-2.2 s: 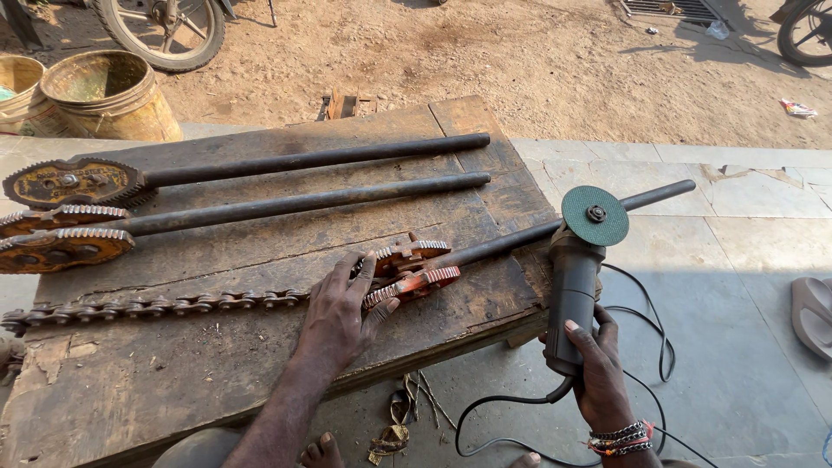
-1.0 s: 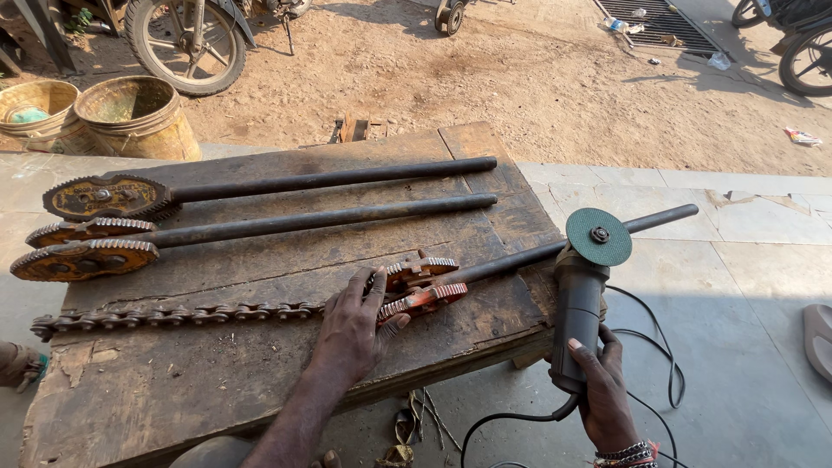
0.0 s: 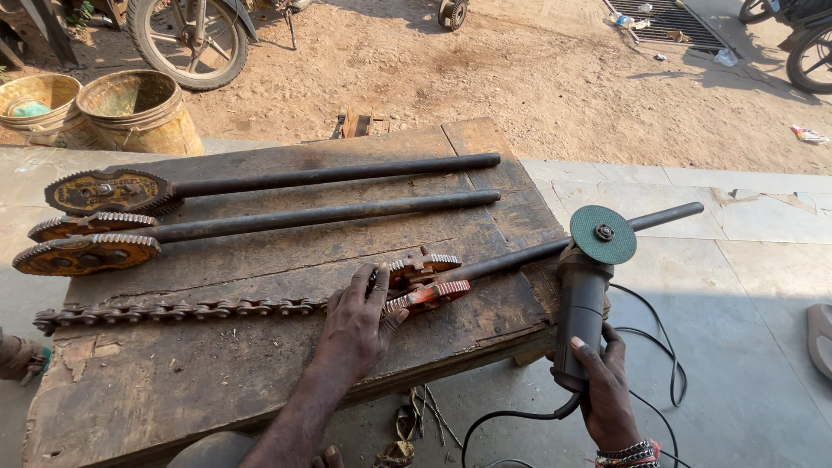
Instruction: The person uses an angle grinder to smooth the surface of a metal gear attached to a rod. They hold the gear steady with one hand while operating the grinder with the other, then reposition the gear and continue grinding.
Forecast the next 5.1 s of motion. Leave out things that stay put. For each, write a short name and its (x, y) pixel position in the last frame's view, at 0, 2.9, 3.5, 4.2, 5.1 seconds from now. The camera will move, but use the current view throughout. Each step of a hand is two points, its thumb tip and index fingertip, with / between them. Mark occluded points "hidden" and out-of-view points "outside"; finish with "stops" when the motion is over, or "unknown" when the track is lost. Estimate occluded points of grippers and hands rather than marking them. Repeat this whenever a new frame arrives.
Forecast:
angle grinder with green disc: (585, 294) (549, 316) (571, 293) (671, 331) (516, 378)
chain wrench with red toothed jaws: (422, 282) hidden (403, 291) stops
right hand: (577, 339)/(599, 325) (579, 322)/(576, 308) (568, 331)/(552, 325) (629, 379)/(609, 326) (544, 391)/(496, 380)

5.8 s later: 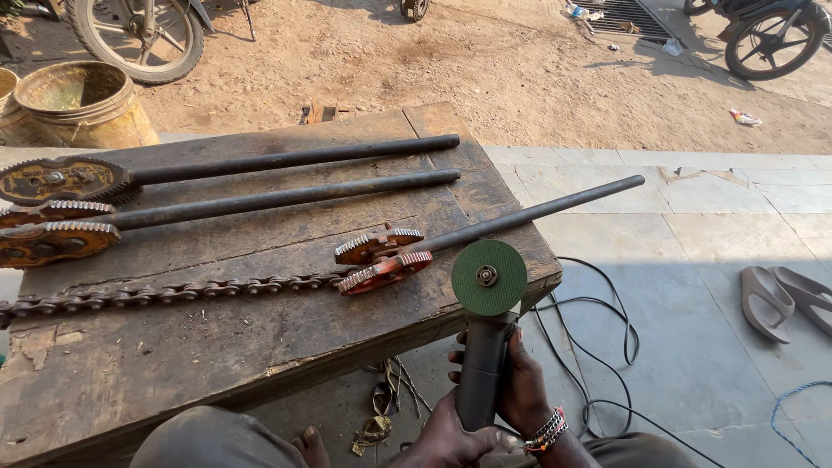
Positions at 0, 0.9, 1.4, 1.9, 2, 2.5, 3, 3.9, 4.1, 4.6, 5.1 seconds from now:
angle grinder with green disc: (486, 333) (488, 330) (486, 338) (489, 302) (486, 304) (475, 294) (475, 294) (482, 307) (470, 292) (478, 302) (479, 310)
left hand: (500, 438)/(487, 395) (507, 438)/(484, 393) (504, 439)/(491, 383) (390, 293)/(370, 263) (379, 288)/(366, 264) (372, 292)/(376, 262) (372, 291)/(376, 262) (373, 290)/(380, 263) (373, 291)/(380, 267) stops
right hand: (523, 330)/(470, 329) (520, 336)/(474, 317) (526, 329)/(470, 332) (477, 313)/(481, 299) (472, 308)/(477, 287) (461, 301)/(472, 279) (461, 305)/(473, 281) (458, 310)/(474, 285) (456, 302)/(471, 277) (462, 310)/(476, 287) (456, 317)/(471, 291)

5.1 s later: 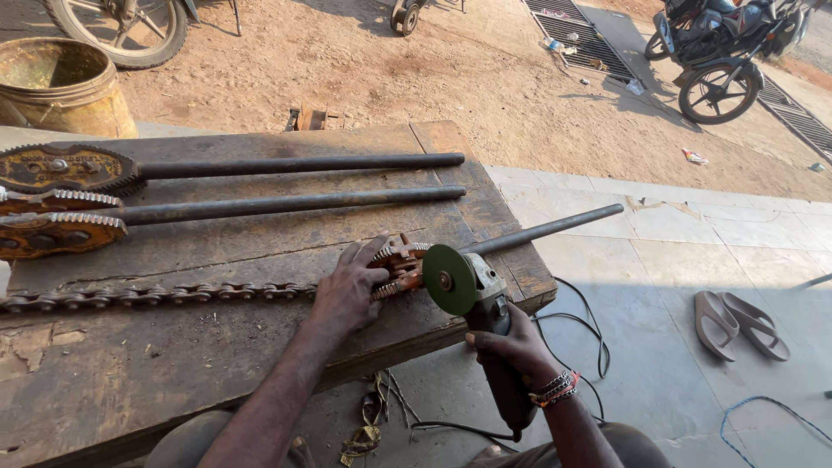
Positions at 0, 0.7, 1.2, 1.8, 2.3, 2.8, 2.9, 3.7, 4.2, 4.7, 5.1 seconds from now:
angle grinder with green disc: (487, 328) (496, 331) (483, 313) (484, 311) (485, 316) (493, 325) (496, 317) (481, 298) (486, 307) (487, 318) (495, 311)
left hand: (373, 307)/(388, 282) (379, 305)/(388, 280) (375, 306)/(389, 279) (374, 308)/(387, 281) (372, 300)/(387, 275) (376, 293)/(386, 275) (377, 294)/(385, 277) (367, 288)/(385, 273) (364, 291)/(381, 272) (365, 291)/(381, 272) (371, 296)/(378, 274)
right hand: (468, 334)/(477, 308) (482, 341)/(487, 317) (468, 322)/(477, 298) (467, 322)/(477, 297) (466, 323)/(476, 296) (477, 332)/(485, 312) (479, 328)/(483, 308) (467, 314)/(478, 290) (470, 316)/(479, 293) (473, 327)/(483, 305) (480, 322)/(487, 300)

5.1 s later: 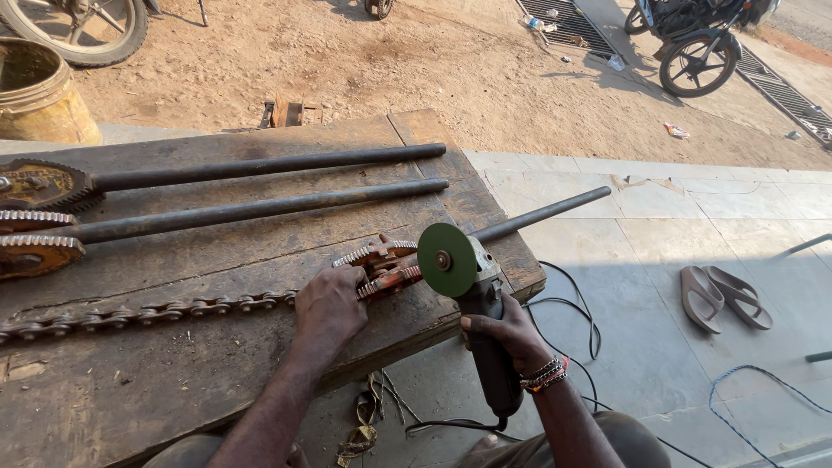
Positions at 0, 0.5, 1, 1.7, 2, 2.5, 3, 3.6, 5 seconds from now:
angle grinder with green disc: (480, 309) (476, 319) (468, 298) (475, 314) (482, 310) (477, 313) (472, 301) (469, 293) (476, 302)
right hand: (465, 323)/(472, 298) (455, 326)/(465, 302) (453, 313)/(463, 287) (461, 326)/(469, 301) (467, 324)/(474, 300) (459, 324)/(470, 287) (454, 313)/(465, 280) (455, 305)/(464, 277) (458, 311)/(466, 281)

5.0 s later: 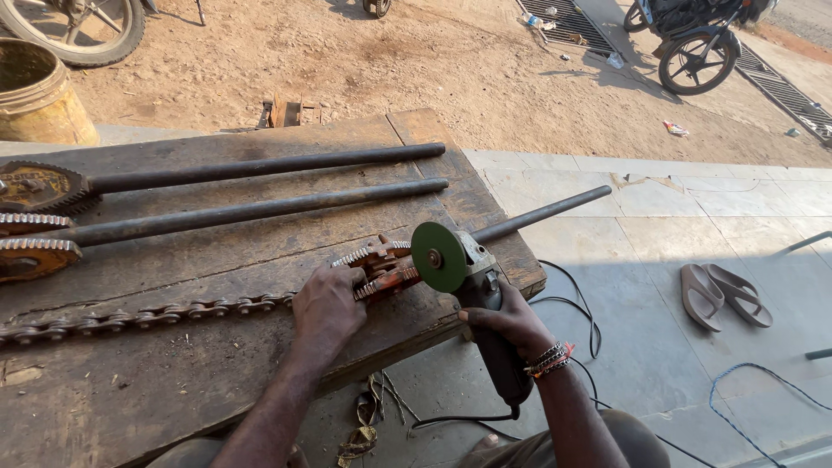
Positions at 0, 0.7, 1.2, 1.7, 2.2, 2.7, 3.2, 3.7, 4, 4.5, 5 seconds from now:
angle grinder with green disc: (478, 304) (472, 306) (478, 308) (479, 309) (470, 287) (490, 313) (481, 306) (480, 305) (472, 291) (471, 292) (494, 308)
right hand: (460, 313)/(468, 282) (458, 317)/(467, 292) (465, 319)/(475, 292) (462, 321)/(474, 293) (457, 305)/(468, 275) (476, 325)/(480, 302) (468, 318)/(480, 293) (467, 316)/(476, 290) (459, 305)/(469, 277) (459, 305)/(468, 279) (478, 319)/(484, 295)

